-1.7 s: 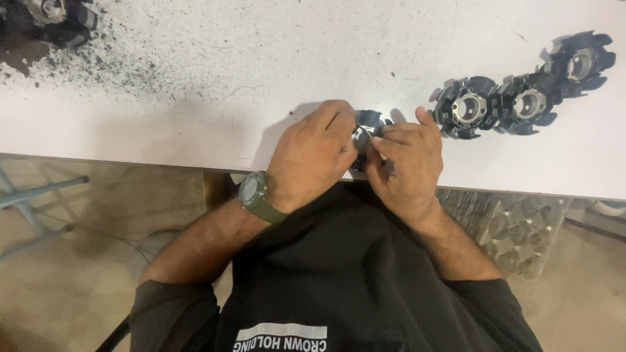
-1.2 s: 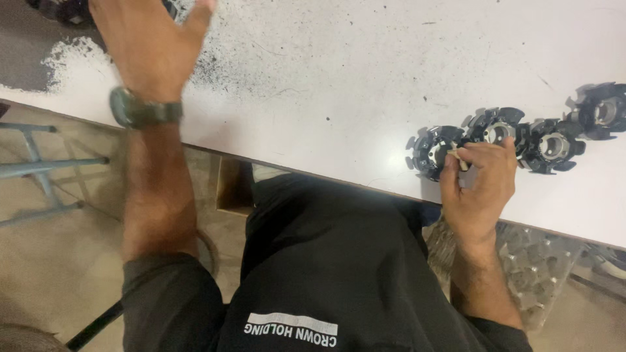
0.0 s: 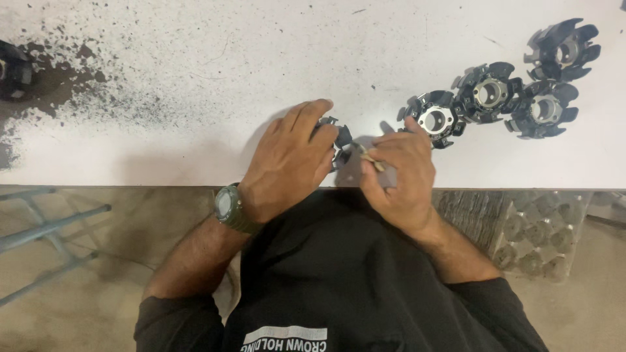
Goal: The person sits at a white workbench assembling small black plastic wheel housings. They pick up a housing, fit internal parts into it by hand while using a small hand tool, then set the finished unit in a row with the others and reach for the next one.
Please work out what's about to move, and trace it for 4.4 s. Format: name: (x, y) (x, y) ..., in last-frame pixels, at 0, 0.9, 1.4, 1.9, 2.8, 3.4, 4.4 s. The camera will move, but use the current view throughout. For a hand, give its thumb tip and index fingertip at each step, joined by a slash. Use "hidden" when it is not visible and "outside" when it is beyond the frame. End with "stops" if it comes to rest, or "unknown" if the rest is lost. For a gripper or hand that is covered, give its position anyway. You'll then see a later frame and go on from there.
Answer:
small knife with pale yellow handle: (372, 160) (359, 159) (359, 162) (372, 149) (368, 147) (360, 161) (420, 141)
black wheel housing with metal hub: (328, 145) (328, 146) (332, 146) (332, 148) (331, 151) (336, 155) (395, 141)
left hand: (332, 152)/(334, 132) (337, 148)/(329, 141) (333, 147)/(328, 140) (324, 146)/(313, 132) (322, 147)/(328, 134) (322, 151)/(323, 140) unknown
right hand: (370, 160)/(377, 152) (353, 157)/(357, 147) (351, 156)/(352, 149) (363, 145)/(369, 138) (356, 145)/(360, 136) (352, 156)/(353, 152) (413, 140)/(421, 137)

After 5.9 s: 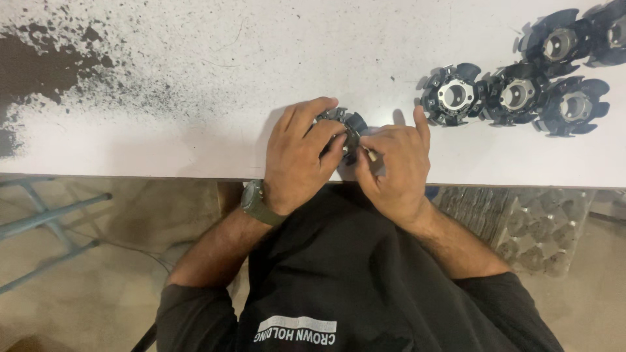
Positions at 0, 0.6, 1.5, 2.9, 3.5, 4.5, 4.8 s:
small knife with pale yellow handle: (370, 154) (371, 149) (375, 142) (351, 136) hidden (412, 48) (412, 48)
black wheel housing with metal hub: (574, 108) (574, 108) (574, 108) (574, 108) (574, 108) (594, 99) (620, 24)
black wheel housing with metal hub: (339, 135) (342, 134) (341, 139) (341, 145) (345, 146) (486, 90) (549, 95)
left hand: (340, 140)/(338, 129) (344, 137)/(337, 131) (336, 127)/(331, 115) (329, 140)/(325, 134) (318, 129)/(308, 111) (455, 129)/(497, 50) (512, 131)/(580, 60)
right hand: (362, 148)/(366, 139) (364, 147)/(368, 139) (368, 139)/(373, 131) (357, 144)/(354, 140) (357, 129)/(355, 113) (553, 122)/(588, 100) (569, 64)/(618, 27)

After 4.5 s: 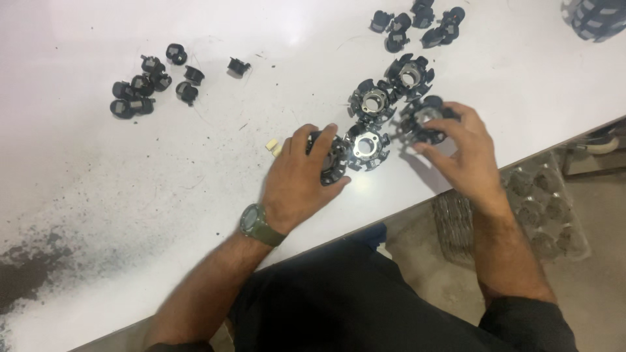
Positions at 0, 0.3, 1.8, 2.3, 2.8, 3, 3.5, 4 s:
small knife with pale yellow handle: (274, 148) (274, 148) (270, 150) (246, 209) (284, 165) (288, 103) (282, 111) (290, 111)
black wheel housing with metal hub: (426, 119) (416, 68) hidden hidden hidden hidden hidden hidden
black wheel housing with metal hub: (328, 156) (378, 138) hidden hidden hidden hidden hidden hidden
small black coil bobbin: hidden hidden outside outside (82, 266) (114, 252) hidden hidden
left hand: (345, 182)/(333, 124) (389, 164)/(390, 106) (177, 202)/(166, 195) outside (195, 177)/(195, 161) (213, 171)/(214, 147) (245, 102)/(191, 48) (260, 51)/(245, 43)
right hand: (415, 145)/(426, 121) (408, 101)/(419, 69) (284, 155)/(283, 138) (264, 209)/(261, 202) (295, 160)/(299, 151) (294, 99)/(299, 90) (286, 109)/(292, 101) (297, 112)/(301, 105)

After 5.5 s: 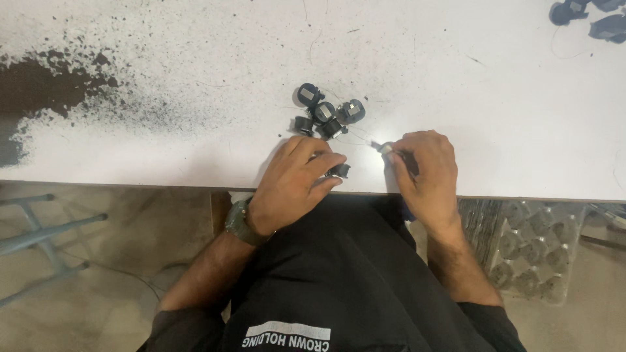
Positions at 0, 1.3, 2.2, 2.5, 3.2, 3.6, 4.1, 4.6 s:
small knife with pale yellow handle: (385, 149) (382, 147) (356, 189) (354, 191) (348, 190) (344, 187) (362, 157) (357, 162)
left hand: (336, 182)/(343, 158) (330, 173)/(338, 160) (327, 181)/(328, 176) (332, 181)/(332, 177) (330, 180)/(327, 175) (323, 180)/(321, 172) (336, 171)/(331, 162) (327, 176)/(326, 168)
right hand: (391, 156)/(398, 146) (375, 168)/(373, 152) (350, 187)/(355, 183) (349, 188)/(352, 183) (347, 192)/(350, 191) (349, 187)/(348, 188) (343, 184)/(351, 163) (337, 190)/(346, 169)

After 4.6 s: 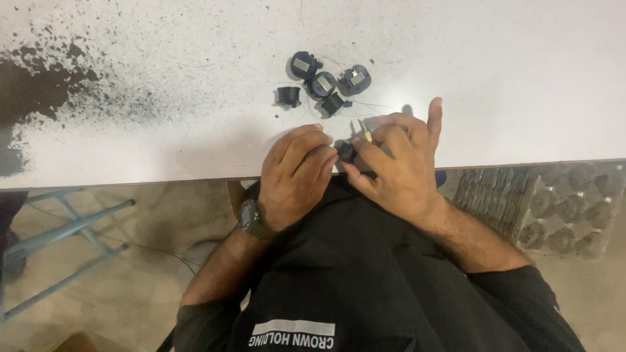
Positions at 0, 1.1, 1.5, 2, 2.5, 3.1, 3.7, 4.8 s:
small knife with pale yellow handle: (367, 135) (372, 128) (369, 172) (364, 163) (428, 128) (365, 120) (375, 126) (368, 166)
small black coil bobbin: (345, 151) (350, 150) (355, 146) (359, 146) (450, 75) stops
small black coil bobbin: (333, 104) (333, 104) (333, 104) (333, 104) (332, 113) (342, 140) (353, 141) (350, 142)
left hand: (334, 156)/(331, 148) (335, 153)/(334, 153) (344, 153)/(339, 148) (347, 152)/(343, 149) (330, 126)/(339, 105) (303, 148)/(310, 131) (345, 159)/(339, 147) (345, 161)/(343, 156)
right hand: (347, 167)/(355, 145) (356, 165)/(363, 142) (364, 172)/(372, 167) (365, 169)/(368, 168) (425, 141)/(419, 137) (347, 155)/(356, 130) (357, 152)/(372, 137) (363, 163)/(365, 157)

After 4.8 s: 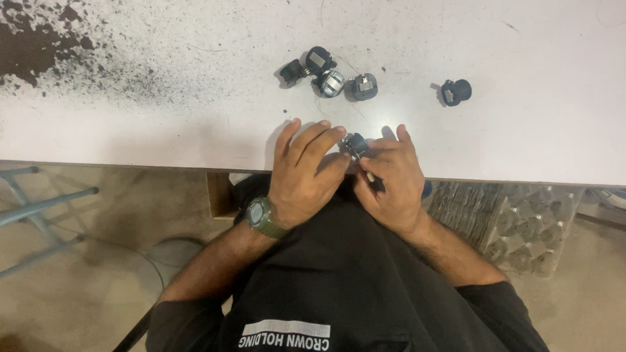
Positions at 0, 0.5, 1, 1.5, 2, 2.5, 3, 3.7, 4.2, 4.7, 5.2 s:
small knife with pale yellow handle: (367, 171) (367, 179) (367, 176) (375, 127) (371, 131) (373, 136) (381, 132) (371, 179) (427, 143) (396, 129) (393, 131)
small black coil bobbin: (354, 145) (353, 145) (353, 145) (352, 143) (354, 148) (351, 152) (354, 151) (361, 153) (414, 117) (440, 94) (440, 94)
small black coil bobbin: (363, 86) (363, 86) (363, 86) (363, 86) (363, 86) (363, 86) (363, 86) (363, 86) (363, 86) (362, 118) (361, 146)
left hand: (345, 164)/(344, 159) (341, 158)/(339, 157) (336, 159)/(340, 152) (332, 150)/(333, 132) (344, 161)/(344, 153) (335, 155)/(336, 148) (341, 160)/(330, 155) (347, 163)/(342, 158) (361, 124)/(357, 103) (359, 157)/(368, 137) (348, 163)/(350, 153)
right hand: (361, 168)/(366, 162) (360, 172)/(366, 171) (361, 164)/(361, 163) (355, 159)/(367, 134) (352, 163)/(361, 140) (354, 167)/(364, 147) (362, 167)/(371, 145) (365, 172)/(371, 167) (416, 140)/(422, 128) (373, 167)/(385, 137) (362, 163)/(378, 141)

